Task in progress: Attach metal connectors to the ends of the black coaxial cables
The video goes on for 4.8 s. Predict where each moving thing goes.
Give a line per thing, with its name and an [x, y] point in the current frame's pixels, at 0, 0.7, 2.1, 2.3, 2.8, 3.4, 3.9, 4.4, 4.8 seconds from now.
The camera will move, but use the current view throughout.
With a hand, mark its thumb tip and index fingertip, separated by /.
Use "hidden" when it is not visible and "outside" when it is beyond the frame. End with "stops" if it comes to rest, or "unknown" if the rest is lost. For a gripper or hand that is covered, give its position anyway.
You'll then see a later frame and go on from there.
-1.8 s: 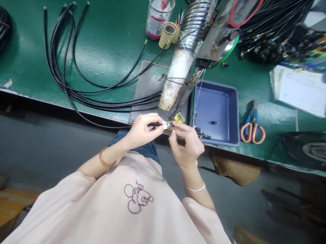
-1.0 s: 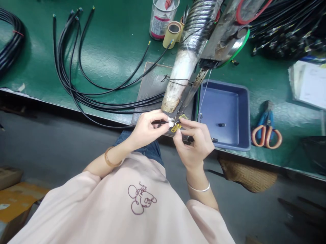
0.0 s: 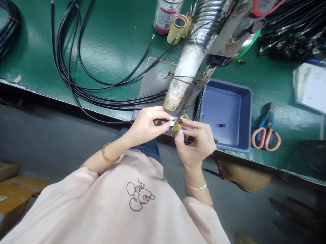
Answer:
black coaxial cable: [81, 88] [81, 88] [77, 82] [79, 89] [87, 109] [80, 116] [77, 111] [73, 111] [74, 117]
small metal connector: [223, 125] [223, 125] [223, 125] [223, 125] [228, 127] [182, 131] [177, 130] [174, 133] [174, 135]
thin silver solder wire: [202, 98] [200, 101] [233, 119] [234, 101] [224, 97] [200, 102] [194, 101] [192, 101] [192, 103]
left hand: [170, 123]/[173, 125] [168, 127]/[171, 130] [136, 46]/[124, 46] [127, 39]/[133, 18] [178, 158]/[184, 157] [174, 133]/[165, 130] [173, 135]/[168, 135] [167, 134]/[164, 142] [172, 140]/[167, 138]
right hand: [179, 129]/[180, 136] [177, 130]/[179, 138] [224, 151]/[229, 154] [234, 131]/[236, 138] [230, 124]/[233, 130] [181, 133]/[180, 135] [175, 133]/[173, 134] [176, 137]/[171, 137] [175, 138]/[175, 139]

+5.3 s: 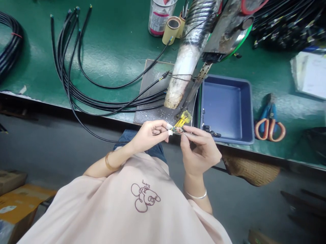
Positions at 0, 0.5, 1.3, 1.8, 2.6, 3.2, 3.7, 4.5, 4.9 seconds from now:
small metal connector: [178, 131] [177, 130] [178, 121] [179, 121] [179, 118] [179, 119] [179, 126] [179, 122] [180, 119]
left hand: [173, 136]/[171, 134] [173, 131]/[169, 131] [180, 121]/[170, 126] [181, 122]/[172, 127] [179, 119]/[174, 124] [178, 121]/[172, 125] [177, 127]/[171, 133] [173, 124]/[174, 129] [174, 121]/[175, 126]
right hand: [180, 136]/[182, 136] [181, 134]/[181, 135] [179, 128]/[181, 132] [180, 127]/[182, 132] [179, 124]/[181, 129] [179, 127]/[180, 132] [180, 127]/[183, 132] [180, 125]/[180, 129] [180, 124]/[181, 128]

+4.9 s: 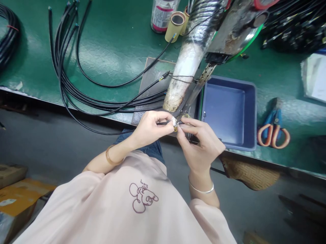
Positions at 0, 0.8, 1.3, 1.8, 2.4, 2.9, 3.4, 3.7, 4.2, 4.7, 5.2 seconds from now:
small metal connector: [179, 123] [176, 128] [178, 123] [179, 122] [177, 124] [180, 132] [179, 134] [178, 136] [177, 140] [176, 136] [179, 134]
thin silver solder wire: [197, 100] [197, 101] [198, 99] [196, 98] [198, 98] [199, 102] [198, 106] [197, 106] [197, 108] [201, 105] [199, 106]
left hand: [173, 125]/[174, 129] [170, 130]/[169, 134] [173, 124]/[173, 129] [173, 124]/[174, 128] [170, 127]/[168, 131] [170, 134]/[169, 134] [170, 135]/[170, 136] [169, 136]/[171, 138] [170, 139]/[172, 142] [168, 135]/[168, 138] [168, 135]/[166, 139]
right hand: [179, 127]/[179, 131] [178, 130]/[178, 135] [178, 126]/[179, 131] [177, 126]/[177, 129] [175, 131]/[176, 136] [182, 132]/[179, 133] [183, 138]/[181, 131] [182, 138]/[178, 132] [182, 139]/[173, 137] [176, 138]/[176, 143] [179, 135]/[178, 132]

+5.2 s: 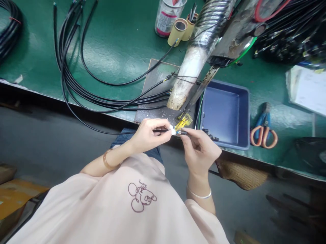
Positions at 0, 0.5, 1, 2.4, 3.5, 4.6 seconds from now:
small metal connector: [181, 132] [179, 128] [179, 122] [180, 121] [180, 124] [181, 121]
thin silver solder wire: [201, 105] [202, 105] [203, 100] [204, 100] [203, 100] [206, 96]
left hand: [170, 133]/[169, 136] [171, 129]/[168, 133] [172, 124]/[168, 128] [173, 122]/[173, 127] [170, 125]/[171, 129] [174, 123]/[176, 125]
right hand: [181, 133]/[180, 130] [198, 134]/[204, 129] [181, 128]/[181, 132] [180, 125]/[180, 129] [184, 129]/[185, 131] [181, 127]/[183, 131]

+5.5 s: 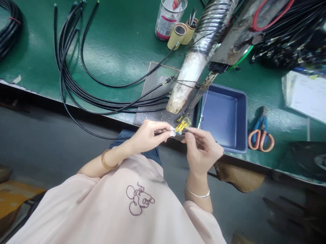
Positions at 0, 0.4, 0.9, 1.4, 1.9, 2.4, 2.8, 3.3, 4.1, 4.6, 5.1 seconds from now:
black coaxial cable: [75, 121] [72, 122] [71, 118] [71, 116] [72, 114] [71, 110] [71, 108] [71, 109] [66, 115] [65, 119] [65, 115]
small metal connector: [179, 134] [180, 130] [179, 129] [179, 126] [180, 124] [179, 124] [180, 125] [178, 128] [174, 135] [180, 135] [179, 134]
left hand: [173, 133]/[172, 138] [171, 130]/[170, 134] [171, 131]/[172, 133] [172, 128]/[171, 131] [173, 126]/[173, 129] [174, 125]/[172, 128] [175, 126]/[173, 128] [171, 130]/[168, 132] [171, 136]/[168, 140] [173, 136]/[170, 139] [173, 136]/[171, 140]
right hand: [185, 133]/[184, 128] [186, 138]/[182, 131] [180, 132]/[181, 136] [179, 130]/[180, 134] [179, 127]/[180, 131] [177, 127]/[179, 132] [177, 130]/[180, 137] [176, 133]/[177, 139] [176, 136]/[174, 137] [183, 133]/[181, 132] [181, 133]/[173, 134]

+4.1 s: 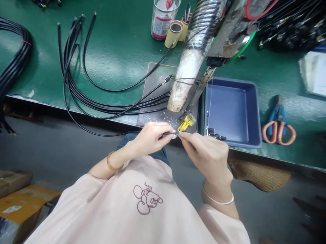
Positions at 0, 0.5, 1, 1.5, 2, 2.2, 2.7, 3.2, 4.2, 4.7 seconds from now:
small metal connector: [178, 134] [184, 133] [183, 133] [183, 131] [184, 130] [183, 127] [183, 122] [182, 123] stops
thin silver solder wire: [210, 103] [207, 101] [202, 102] [202, 101] [206, 102] [211, 103] [206, 97] [204, 98] [205, 99] [213, 105]
left hand: [175, 135]/[172, 140] [177, 135]/[174, 138] [176, 135]/[175, 139] [174, 132]/[175, 137] [175, 131]/[176, 134] [176, 128]/[176, 132] [177, 124]/[176, 128] [176, 125]/[175, 128] stops
right hand: [181, 135]/[178, 136] [187, 131]/[185, 130] [185, 131]/[177, 133] [185, 130]/[177, 131] [195, 132]/[191, 123] [224, 137]/[241, 129] [183, 127]/[184, 131] [183, 128]/[184, 133] [181, 129]/[182, 134] [218, 141]/[232, 137]

